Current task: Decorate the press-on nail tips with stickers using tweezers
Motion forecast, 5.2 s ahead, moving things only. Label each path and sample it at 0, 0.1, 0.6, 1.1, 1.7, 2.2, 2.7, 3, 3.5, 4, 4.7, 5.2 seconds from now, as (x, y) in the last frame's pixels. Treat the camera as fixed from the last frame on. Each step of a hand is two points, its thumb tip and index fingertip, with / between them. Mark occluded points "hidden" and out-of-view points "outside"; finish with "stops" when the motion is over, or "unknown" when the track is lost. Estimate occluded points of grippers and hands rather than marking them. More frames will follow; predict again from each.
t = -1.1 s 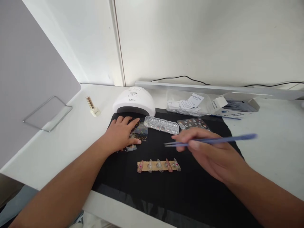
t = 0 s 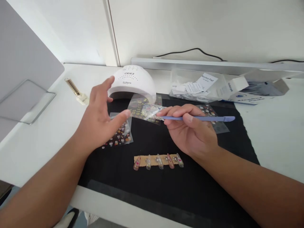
blue tweezers: (196, 118) (197, 119) (198, 121) (202, 119) (225, 130) (225, 130) (217, 135) (215, 136) (213, 143) (211, 144) (206, 142) (203, 141)
clear sticker sheet with yellow doodles: (145, 108) (145, 108) (148, 111) (151, 110) (153, 111) (156, 108) (154, 111) (156, 111) (158, 111) (157, 112) stops
left hand: (130, 112)/(115, 77) (127, 108)/(113, 76) (131, 117)/(132, 103) (145, 127)/(148, 109) (149, 128)/(151, 121) (147, 134)/(155, 116) (152, 134)/(156, 120) (153, 135)/(159, 123) (151, 135)/(161, 123) (154, 137)/(159, 121) (155, 137)/(163, 122) (154, 137)/(160, 125)
right hand: (183, 114)/(176, 116) (187, 114)/(178, 117) (190, 117)/(178, 120) (193, 117)/(182, 119) (204, 132)/(187, 132) (199, 129)/(186, 128) (197, 137)/(182, 133) (196, 138)/(182, 135) (186, 144)/(185, 143) (184, 142)/(182, 143) (183, 143)/(179, 144) (182, 143)/(179, 144)

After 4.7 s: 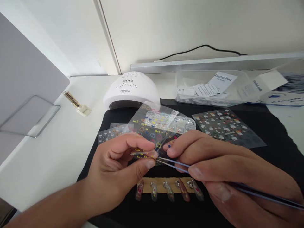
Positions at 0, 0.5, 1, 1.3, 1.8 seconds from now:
left hand: (154, 160)/(160, 146) (154, 160)/(157, 149) (155, 161)/(156, 150) (156, 163)/(160, 150) (156, 162)/(160, 153)
right hand: (193, 175)/(185, 184) (192, 175)/(186, 185) (194, 175)/(189, 183) (200, 177)/(186, 185) (212, 180)/(191, 188)

